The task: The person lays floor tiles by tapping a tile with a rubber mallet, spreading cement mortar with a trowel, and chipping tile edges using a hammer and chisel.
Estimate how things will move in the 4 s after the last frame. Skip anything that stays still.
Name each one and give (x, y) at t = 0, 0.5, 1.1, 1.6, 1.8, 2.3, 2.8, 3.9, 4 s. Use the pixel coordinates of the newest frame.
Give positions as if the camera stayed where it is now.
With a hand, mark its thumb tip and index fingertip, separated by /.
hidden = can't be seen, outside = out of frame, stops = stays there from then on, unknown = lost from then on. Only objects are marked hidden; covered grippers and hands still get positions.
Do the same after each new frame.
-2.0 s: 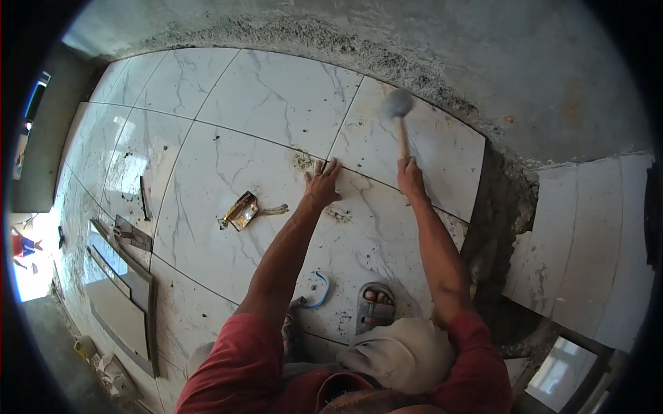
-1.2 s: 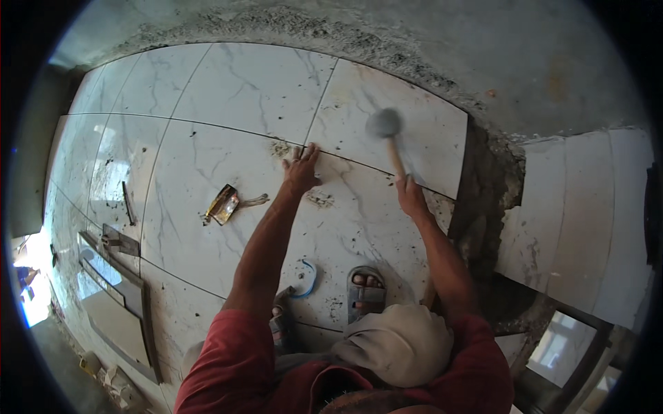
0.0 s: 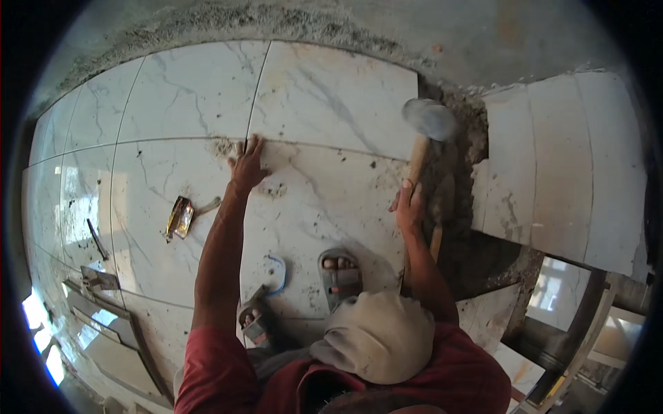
rubber mallet with wooden handle: (423, 139) (406, 149) (430, 147) (409, 149) (418, 152) (436, 122) (446, 136) (366, 54) (367, 59)
left hand: (270, 173)/(262, 140) (328, 182)/(320, 152) (326, 182)/(321, 149) (322, 183)/(315, 150) (340, 181)/(334, 146) (345, 181)/(340, 145) (347, 179)/(342, 144) (332, 184)/(326, 148) (334, 184)/(328, 148)
right hand: (401, 180)/(395, 192) (396, 195)/(392, 204) (415, 189)/(404, 201) (408, 193)/(408, 202) (411, 192)/(413, 195) (423, 154)/(422, 164) (431, 172)/(427, 179) (355, 102)/(355, 112) (356, 104)/(358, 113)

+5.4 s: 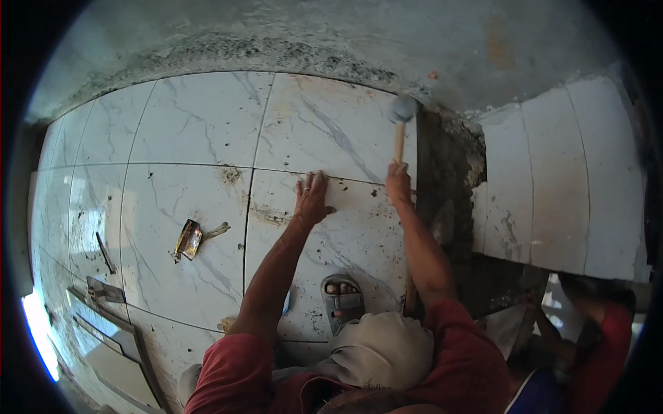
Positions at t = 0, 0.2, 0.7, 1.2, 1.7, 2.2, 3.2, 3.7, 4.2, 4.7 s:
rubber mallet with wooden handle: (401, 124) (374, 137) (360, 158) stops
pointed trowel with wooden handle: (443, 226) (443, 226) (457, 227) (450, 148) (431, 121) (441, 202) (441, 125) (469, 151) (462, 148) (484, 163)
left hand: (339, 210)/(332, 173) (328, 207)/(316, 170) (324, 205)/(316, 168) (323, 209)/(317, 172) stops
right hand: (398, 162)/(403, 168) (372, 180)/(383, 177) (429, 242)/(447, 236) (446, 174)/(450, 178) (440, 142)/(443, 150) (447, 233)/(453, 235) (441, 146)/(435, 155) (468, 184)/(473, 185) (469, 186)/(474, 182) (474, 198)/(479, 194)

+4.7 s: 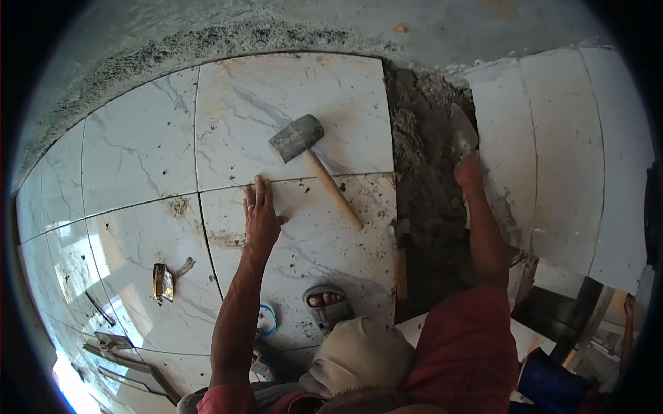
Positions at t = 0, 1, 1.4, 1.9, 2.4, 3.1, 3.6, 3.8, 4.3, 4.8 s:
pointed trowel with wooden handle: (465, 139) (428, 95) (440, 137) (413, 157) (418, 146) (445, 306) (447, 280) (431, 199) (412, 76) (424, 141)
left hand: (282, 220)/(265, 182) (284, 222)/(266, 182) (283, 222)/(265, 183) (281, 222)/(264, 184) (285, 219)/(268, 181) (267, 215)/(254, 178) (271, 214)/(257, 174) (272, 215)/(256, 174) (275, 222)/(258, 181) (276, 221)/(260, 180)
right hand: (454, 165)/(459, 158) (439, 122)/(443, 116) (444, 169)/(450, 162) (413, 180)/(416, 178) (421, 169)/(420, 168) (450, 323)/(445, 321) (459, 304)/(452, 301) (434, 231)/(434, 224) (427, 96)/(430, 90) (449, 147)/(449, 146)

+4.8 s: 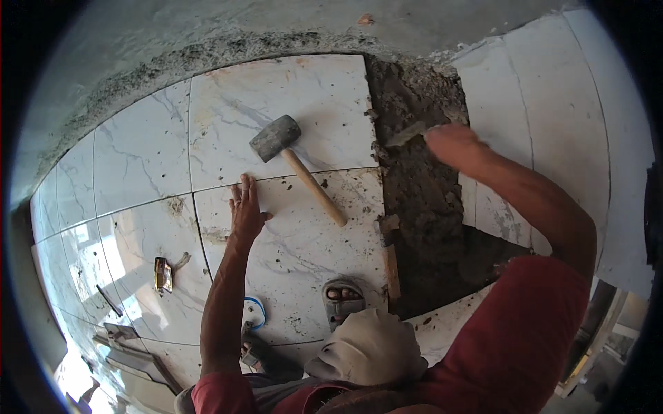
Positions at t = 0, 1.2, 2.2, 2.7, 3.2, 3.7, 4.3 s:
pointed trowel with wooden handle: (412, 134) (387, 123) (402, 213) (437, 213) (382, 101) (406, 145) (423, 164)
small metal hammer with flat wooden handle: (391, 260) (391, 260) (391, 260) (389, 262) (337, 258) (251, 215) (254, 205)
left hand: (269, 217)/(252, 178) (272, 215)/(255, 176) (268, 211)/(252, 178) (386, 266)/(398, 262) (328, 272)/(340, 247) (255, 229)/(246, 204) (258, 223)/(246, 200)
right hand: (440, 138)/(441, 138) (389, 168)/(399, 145) (434, 237)/(426, 215) (439, 249)/(450, 231) (376, 122)/(381, 118) (395, 164)/(394, 168) (405, 179)/(407, 182)

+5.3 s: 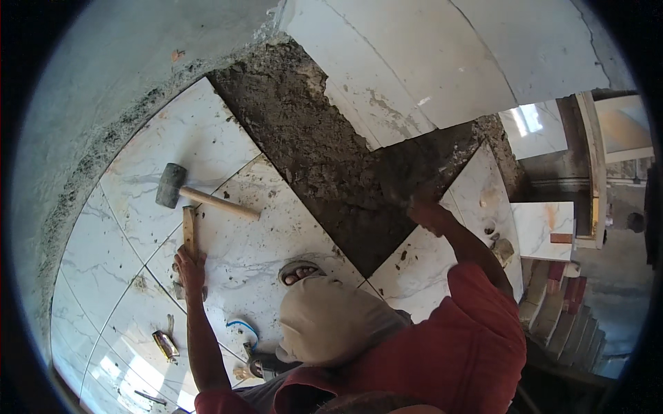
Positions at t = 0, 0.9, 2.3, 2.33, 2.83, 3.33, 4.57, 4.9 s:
pointed trowel with wooden handle: (401, 189) (445, 165) (436, 202) (411, 211) (387, 188) (395, 238) (448, 140) (393, 125)
small metal hammer with flat wooden handle: (191, 248) (189, 249) (211, 235) (197, 243) (190, 249) (211, 258) stops
left hand: (202, 258)/(183, 246) (199, 260)/(179, 250) (205, 251)/(186, 236) (207, 249)/(189, 234) (206, 251)/(186, 238) (206, 265)/(181, 248) (286, 286)/(276, 265) (350, 214)/(337, 189)
right hand: (410, 210)/(414, 209) (449, 184)/(453, 184) (414, 224)/(415, 235) (409, 233)/(411, 243) (406, 203)/(409, 205) (405, 258)/(406, 247) (438, 151)/(432, 156) (396, 132)/(396, 138)

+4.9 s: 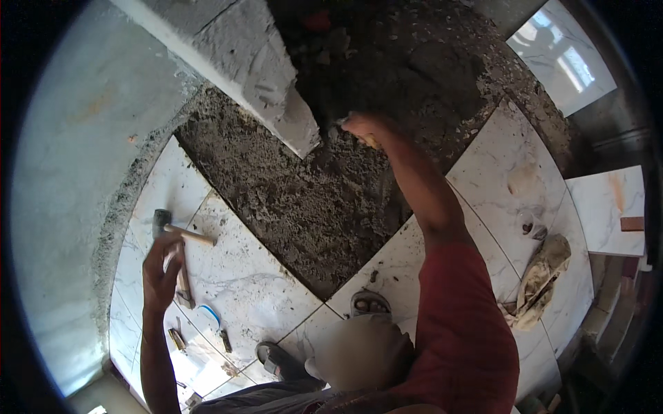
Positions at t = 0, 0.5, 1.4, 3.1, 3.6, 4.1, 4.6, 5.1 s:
pointed trowel with wooden handle: (331, 117) (403, 93) (406, 112) (478, 94) (468, 115) (483, 101) (480, 79) (467, 62)
left hand: (177, 256)/(173, 235) (225, 27)/(126, 21) (223, 20)/(126, 29) unknown
right hand: (335, 124)/(345, 129) (399, 104)/(403, 113) (427, 147)/(428, 141) (489, 116)/(489, 119) (470, 127)/(465, 128) (477, 99)/(475, 97) (477, 90)/(482, 85) (470, 70)/(472, 62)

